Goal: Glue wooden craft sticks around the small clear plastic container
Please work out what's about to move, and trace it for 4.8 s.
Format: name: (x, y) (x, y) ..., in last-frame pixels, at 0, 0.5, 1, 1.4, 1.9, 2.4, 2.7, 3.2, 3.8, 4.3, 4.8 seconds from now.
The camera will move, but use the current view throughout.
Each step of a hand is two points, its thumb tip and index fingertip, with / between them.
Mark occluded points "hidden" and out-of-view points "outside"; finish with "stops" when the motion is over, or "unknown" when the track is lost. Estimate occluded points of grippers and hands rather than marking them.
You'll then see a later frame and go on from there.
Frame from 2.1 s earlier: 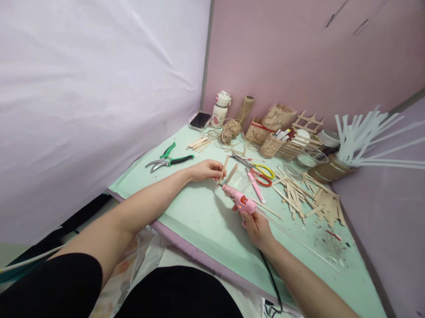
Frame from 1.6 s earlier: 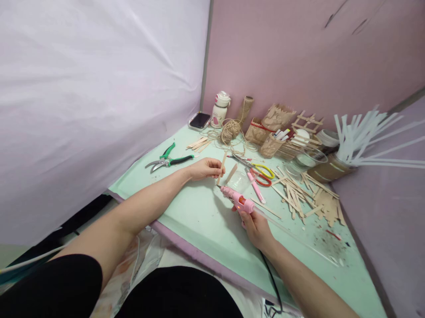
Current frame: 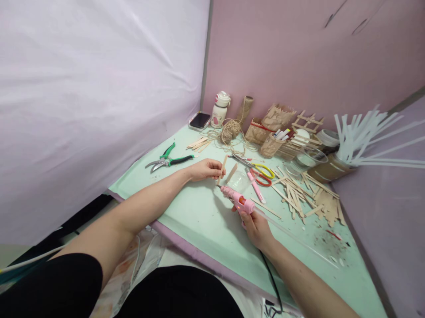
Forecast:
wooden craft stick: (222, 170) (222, 171) (222, 170) (221, 169) (221, 169) (220, 172) (220, 177) (222, 182) (222, 186) stops
left hand: (225, 175)/(225, 175) (226, 176)/(225, 176) (226, 172)/(228, 172) (225, 164)/(226, 168) (224, 166)/(226, 165) (224, 163)/(226, 165) (226, 169)/(224, 171) (226, 176)/(226, 177) (226, 179)/(228, 178) (225, 181)/(227, 180) (226, 183)/(227, 181)
right hand: (242, 208)/(233, 210) (242, 207)/(234, 208) (242, 207)/(234, 208) (241, 206)/(233, 208) (241, 207)/(233, 207) (240, 207)/(233, 208) (243, 207)/(234, 207) (247, 213)/(238, 206) stops

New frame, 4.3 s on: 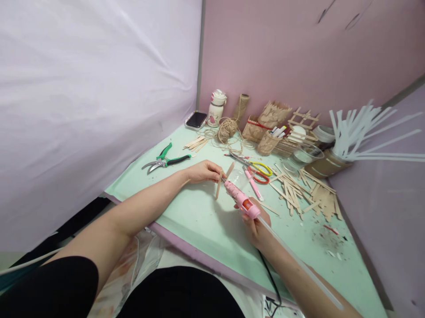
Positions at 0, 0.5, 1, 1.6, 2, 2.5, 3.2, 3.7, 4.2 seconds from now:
wooden craft stick: (218, 186) (218, 187) (218, 187) (218, 187) (218, 186) (217, 185) (217, 181) (216, 178) (216, 176)
left hand: (222, 180)/(225, 178) (223, 182)/(224, 180) (223, 182)/(224, 180) (223, 182)/(224, 180) (222, 180)/(222, 179) (222, 178)/(224, 177) (221, 172)/(223, 171) (220, 170)/(222, 169) (218, 167)/(220, 166)
right hand: (246, 214)/(236, 206) (245, 213)/(236, 207) (245, 212)/(238, 209) (244, 212)/(238, 209) (242, 211)/(238, 210) (242, 211)/(239, 212) (240, 211)/(238, 212) stops

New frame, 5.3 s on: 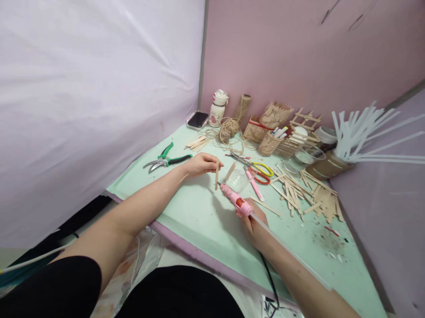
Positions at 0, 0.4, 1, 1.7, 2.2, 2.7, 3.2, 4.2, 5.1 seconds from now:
pink hot glue gun: (238, 202) (239, 202) (271, 225) (271, 224) (266, 226) stops
wooden craft stick: (216, 175) (217, 168) (220, 168) (224, 173) (225, 173) (228, 172) (234, 171) (232, 168) (235, 177)
left hand: (220, 167)/(220, 167) (219, 160)/(220, 159) (229, 170)/(229, 166) (232, 173)/(231, 172) (233, 173)/(233, 172) (235, 173)/(235, 170) (235, 173)/(235, 170) (230, 170)/(231, 166) (231, 174)/(234, 176)
right hand: (239, 209)/(238, 212) (239, 209)/(237, 208) (273, 231)/(276, 227) (274, 230)/(278, 227) (277, 210)/(285, 197) (241, 177)/(241, 171) (241, 172)/(236, 172) (240, 173)/(235, 174) (238, 182)/(244, 165)

